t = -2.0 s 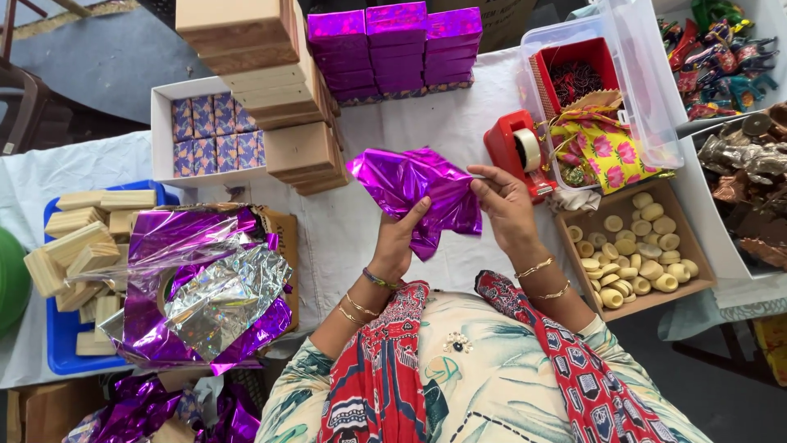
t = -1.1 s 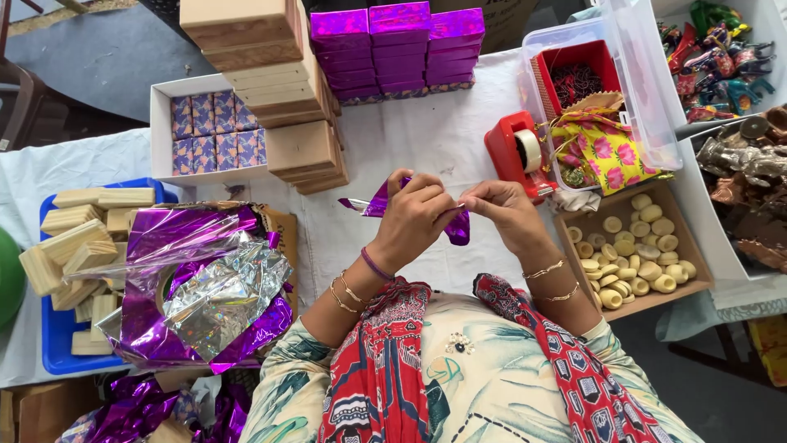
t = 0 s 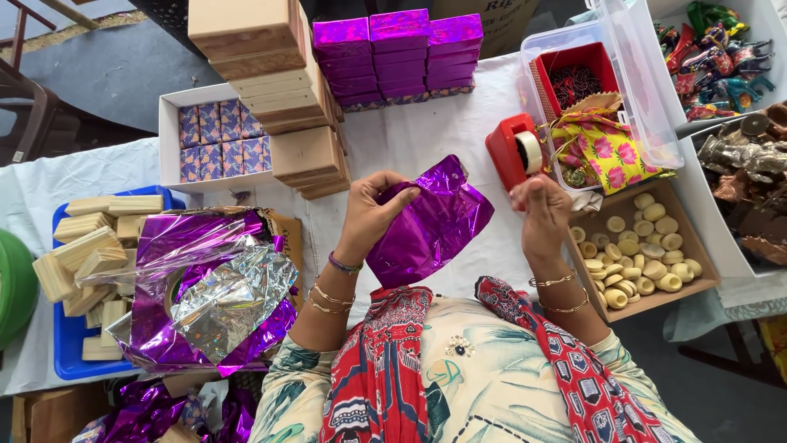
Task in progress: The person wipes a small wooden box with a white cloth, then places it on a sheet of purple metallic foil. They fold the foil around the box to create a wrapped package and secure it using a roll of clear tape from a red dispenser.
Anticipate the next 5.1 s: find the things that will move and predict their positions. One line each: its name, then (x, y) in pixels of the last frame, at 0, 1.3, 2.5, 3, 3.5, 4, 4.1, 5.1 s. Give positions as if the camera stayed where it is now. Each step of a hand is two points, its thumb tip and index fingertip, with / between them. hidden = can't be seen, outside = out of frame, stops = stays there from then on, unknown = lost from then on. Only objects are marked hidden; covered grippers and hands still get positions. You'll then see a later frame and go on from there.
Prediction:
purple and silver foil sheet: (430, 224) (439, 244) (445, 206) (381, 187) (360, 201) (343, 214) (339, 217) (283, 255)
left hand: (415, 190)/(414, 189) (439, 203)/(443, 196) (455, 193)/(455, 192) (440, 184)/(441, 183) (418, 190)/(420, 193) (397, 192)/(400, 196) (394, 193)/(397, 196) (323, 224)/(329, 226)
right hand: (540, 183)/(520, 201) (463, 214)/(482, 179) (483, 194)/(513, 158) (550, 184)/(534, 184) (528, 203)/(522, 192) (503, 217)/(499, 204) (500, 220)/(497, 211) (443, 211)/(436, 198)

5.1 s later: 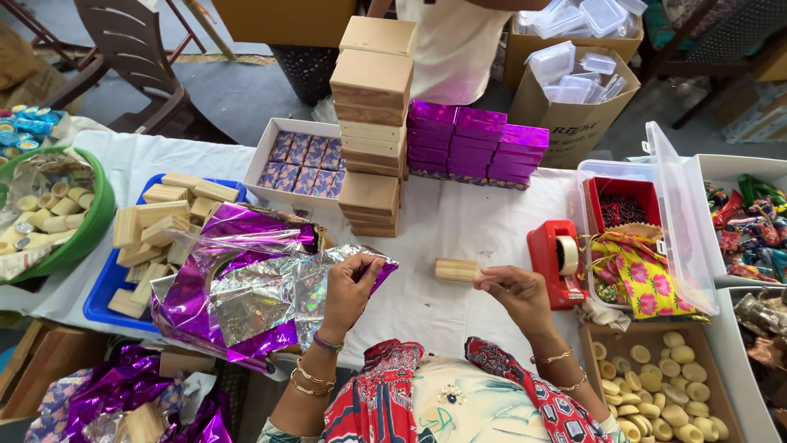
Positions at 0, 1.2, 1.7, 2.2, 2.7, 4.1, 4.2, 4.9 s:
purple and silver foil sheet: (338, 277) (401, 280) (454, 228) (465, 257) (453, 265) (458, 253) stops
small wooden box: (456, 269) (458, 280) (498, 315) (520, 286) (446, 266) (458, 259) (456, 259) hidden
left hand: (381, 263)/(384, 266) (433, 233)/(423, 233) (481, 203)/(474, 198) (459, 303)/(466, 298) (429, 309)/(438, 293) (438, 269)/(436, 264) stops
right hand: (486, 286)/(483, 272) (463, 298)/(469, 272) (496, 327)/(511, 314) (507, 303)/(526, 284) (454, 290)/(457, 253) (467, 277)/(473, 246) (473, 269)/(473, 259) (474, 269)/(478, 265)

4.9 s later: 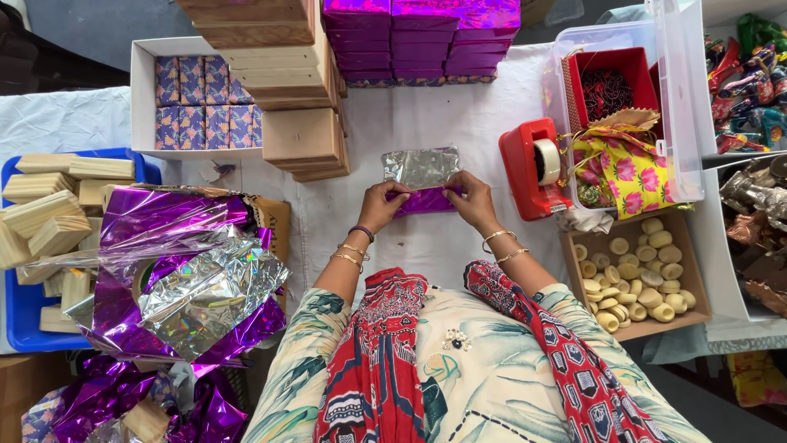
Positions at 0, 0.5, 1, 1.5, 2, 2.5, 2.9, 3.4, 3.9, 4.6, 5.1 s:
purple and silver foil sheet: (422, 181) (423, 181) (422, 179) (422, 176) (424, 178) (425, 174) (427, 172) (429, 172) (429, 169) (431, 168) (429, 174)
strip of clear tape: hidden hidden hidden hidden hidden hidden (563, 177) (563, 193) (565, 194) (564, 195) (555, 207)
left hand: (408, 195)/(407, 192) (382, 187)/(378, 183) (394, 207)/(386, 180) (418, 208)/(425, 181) stops
right hand: (445, 191)/(448, 185) (436, 192)/(440, 186) (435, 191)/(438, 185) (434, 188)/(438, 182) (436, 216)/(433, 185) (541, 181)/(544, 180) (558, 188)/(563, 188) (566, 193)/(588, 183) (561, 198)/(582, 191) (562, 196)/(581, 196) (551, 209)/(566, 208)

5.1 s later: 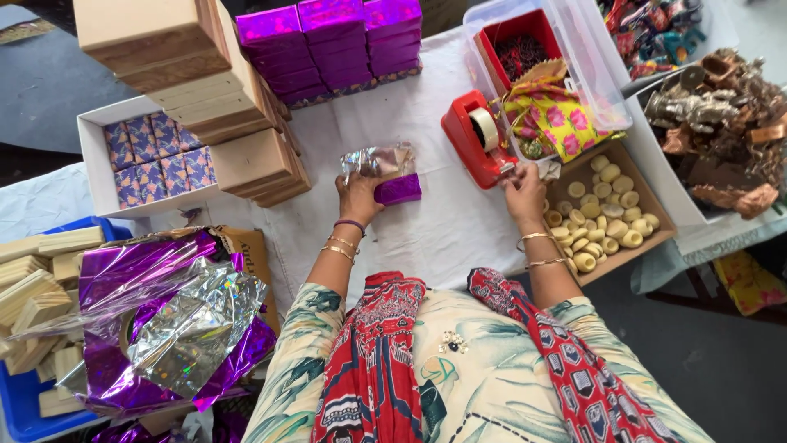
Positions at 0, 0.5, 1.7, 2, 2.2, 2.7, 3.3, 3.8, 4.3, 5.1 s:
purple and silver foil sheet: (382, 175) (377, 179) (382, 187) (381, 186) (380, 186) (377, 185) (382, 181) (383, 194) (381, 195) (375, 194)
strip of clear tape: (508, 176) (406, 189) hidden hidden hidden hidden hidden hidden hidden hidden
left hand: (383, 206)/(381, 180) (382, 212)/(380, 186) (384, 217)/(374, 175) (386, 217)/(373, 176) (386, 217)/(372, 173) (356, 207)/(348, 196) (353, 173)/(343, 142) (349, 208)/(356, 203) (340, 213)/(336, 194) (359, 223)/(339, 202)
right hand: (504, 178)/(518, 173) (409, 193)/(407, 188) (398, 175)/(393, 168) (389, 209)/(383, 193) (387, 215)/(379, 193) (396, 198)/(400, 185) (410, 159)/(399, 146) (416, 198)/(411, 196) (396, 201)/(387, 198) (395, 194)/(387, 192)

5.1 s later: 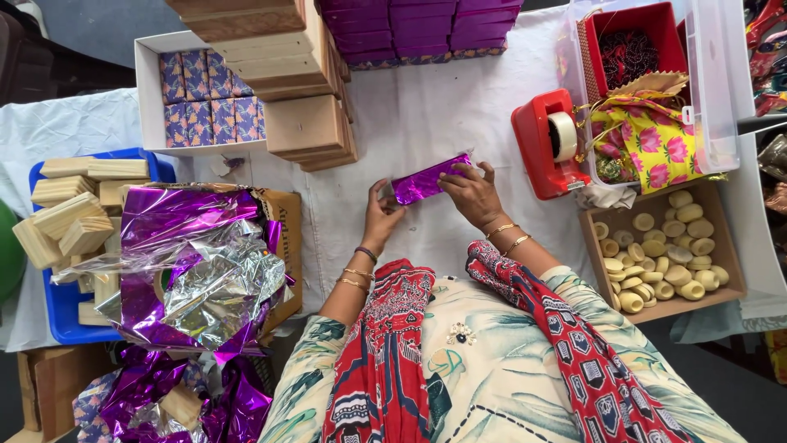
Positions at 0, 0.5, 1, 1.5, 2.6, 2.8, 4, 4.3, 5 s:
purple and silver foil sheet: (428, 181) (437, 174) (433, 170) (430, 161) (434, 190) (435, 185) (437, 176) stops
left hand: (404, 207)/(387, 181) (426, 197)/(432, 172) (426, 181)/(426, 170) (422, 175)/(421, 159) (428, 204)/(426, 184) (430, 201)/(430, 184) (430, 190)/(431, 174) stops
right hand: (449, 186)/(441, 183) (449, 185)/(441, 180) (445, 175)/(440, 166) (439, 164)/(439, 157) (451, 197)/(444, 184) (450, 194)/(443, 181) (576, 160)/(581, 156) (575, 162)/(581, 160) (579, 170)/(603, 161)

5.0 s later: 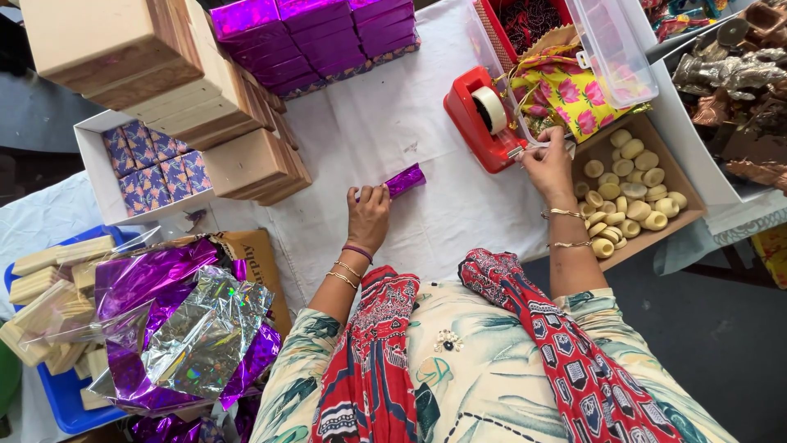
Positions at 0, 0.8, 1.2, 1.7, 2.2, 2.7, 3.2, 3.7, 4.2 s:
strip of clear tape: (523, 150) (523, 152) (503, 180) (434, 202) (398, 189) hidden hidden hidden hidden
left hand: (388, 201)/(385, 186) (392, 200)/(387, 186) (391, 199)/(387, 185) (393, 202)/(389, 188) (387, 205)/(386, 191) (385, 205)/(387, 189) (382, 203)/(384, 188) (392, 207)/(380, 177) (413, 215)/(411, 195)
right hand: (521, 152)/(541, 138) (519, 158)/(536, 151) (504, 178)/(504, 173) (430, 201)/(443, 174) (395, 185)/(419, 182) (402, 185)/(424, 189) (395, 178)/(434, 177) (424, 204)/(423, 191) (432, 216)/(438, 193)

